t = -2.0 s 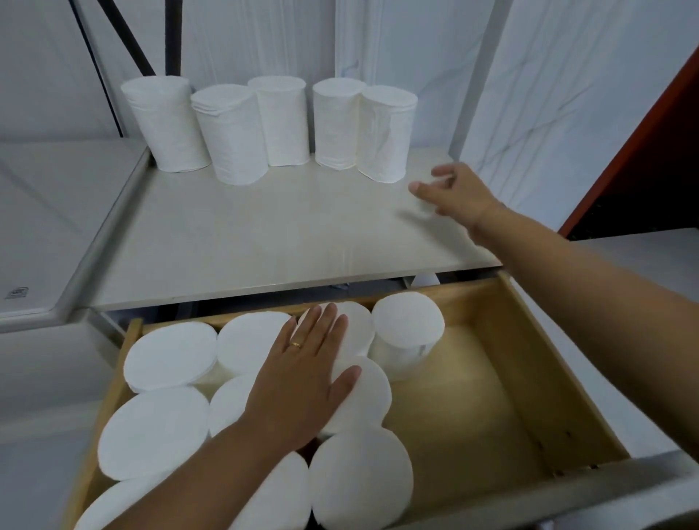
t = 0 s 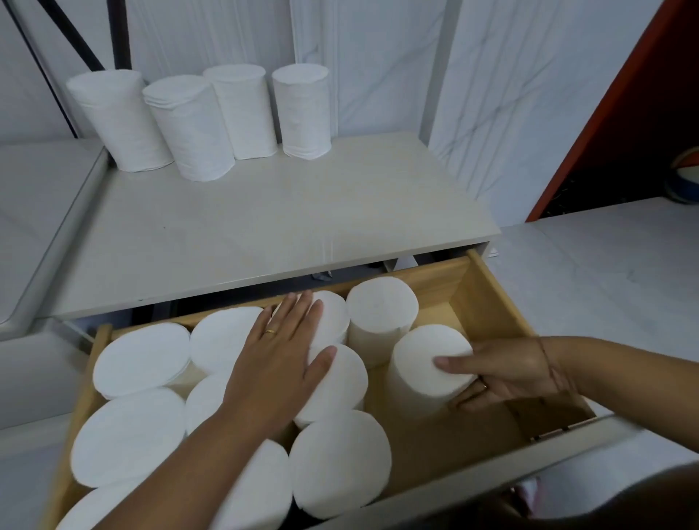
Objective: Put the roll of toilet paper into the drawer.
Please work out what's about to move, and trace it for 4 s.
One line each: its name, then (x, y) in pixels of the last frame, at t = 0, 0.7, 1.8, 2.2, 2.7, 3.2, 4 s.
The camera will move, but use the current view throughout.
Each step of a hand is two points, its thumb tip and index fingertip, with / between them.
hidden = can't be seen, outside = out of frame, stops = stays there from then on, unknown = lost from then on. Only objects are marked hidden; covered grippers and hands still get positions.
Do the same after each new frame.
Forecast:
white toilet paper roll: (428, 369) (405, 365) stops
white toilet paper roll: (303, 110) (303, 110) (301, 112) (301, 116) (353, 185) (453, 298) (479, 369)
right hand: (441, 376)/(426, 367) (355, 181)/(374, 187) (278, 111)/(335, 89) (278, 115)/(324, 98) (335, 202)/(377, 156) (441, 329)/(460, 254) (460, 342)/(447, 333)

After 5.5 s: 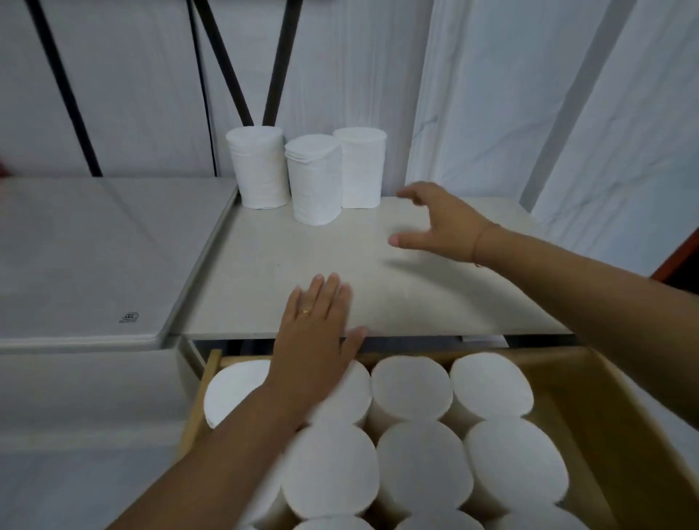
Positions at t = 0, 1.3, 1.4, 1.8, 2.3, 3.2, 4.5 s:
white toilet paper roll: (315, 179) (442, 268) (498, 294) (611, 389) (548, 401) (556, 401) (539, 385)
left hand: (362, 323)/(346, 279) (423, 377)/(402, 319) (460, 403)/(434, 337) (528, 464)/(502, 387) (529, 464)/(500, 386) (513, 451)/(488, 376) (361, 331)/(344, 297)
right hand: (388, 242)/(396, 197) (443, 281)/(419, 221) (503, 311)/(475, 242) (619, 416)/(591, 329) (559, 432)/(539, 349) (544, 403)/(534, 329) (339, 169)/(363, 132)

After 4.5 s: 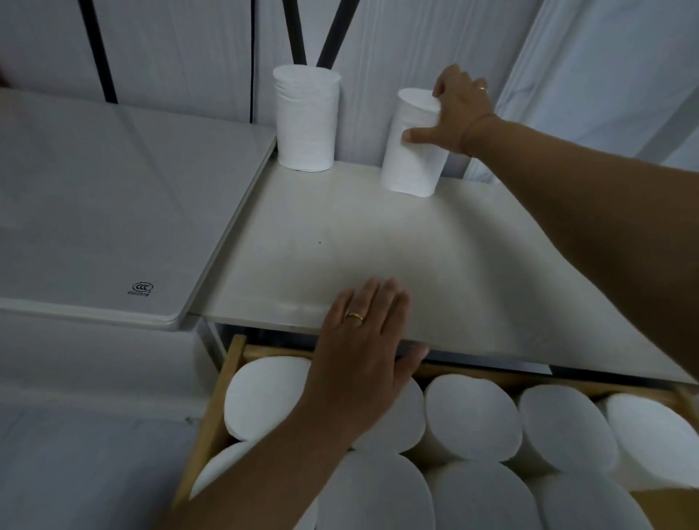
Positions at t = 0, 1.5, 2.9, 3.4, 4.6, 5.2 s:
white toilet paper roll: (417, 143) outside outside stops
white toilet paper roll: (306, 118) (306, 118) (306, 118) (303, 118) (645, 399) outside
left hand: (419, 341)/(398, 293) outside/(573, 440) (353, 343)/(331, 283) (346, 326)/(325, 282) (492, 446)/(450, 372) outside/(609, 473)
right hand: (404, 135)/(438, 92) outside/(679, 466) (356, 200)/(383, 151) (293, 121)/(317, 66) (662, 431)/(612, 277) outside

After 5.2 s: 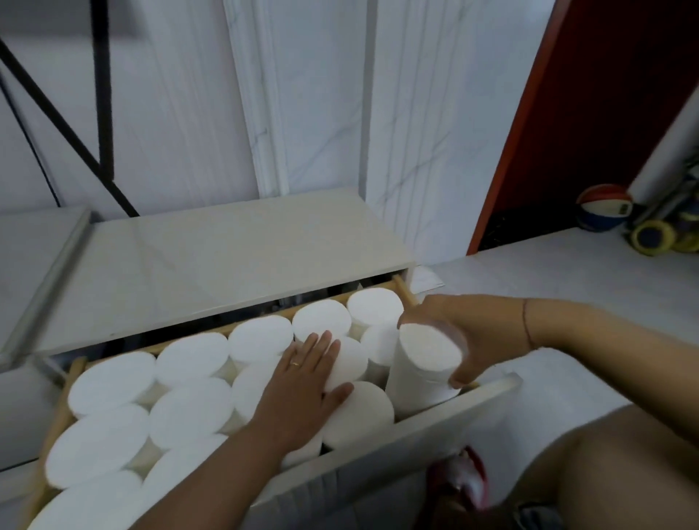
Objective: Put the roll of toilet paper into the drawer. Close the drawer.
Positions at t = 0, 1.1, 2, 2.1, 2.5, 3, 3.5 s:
white toilet paper roll: (423, 368) (420, 391) (373, 352) (373, 352) (373, 352) hidden hidden
wooden drawer with pale glossy front: (264, 399) (264, 399) (268, 401) (268, 381) (266, 349) (262, 341) (264, 342)
left hand: (348, 381)/(336, 333) (346, 386)/(334, 337) (261, 439)/(221, 358) (256, 413)/(212, 343) (228, 351)/(201, 302) (201, 347)/(206, 300) (198, 340)/(210, 314)
right hand: (442, 384)/(396, 328) (412, 388)/(414, 340) (288, 417)/(305, 337) (286, 392)/(305, 318) (273, 331)/(295, 276) (272, 310)/(290, 276) (272, 311)/(289, 278)

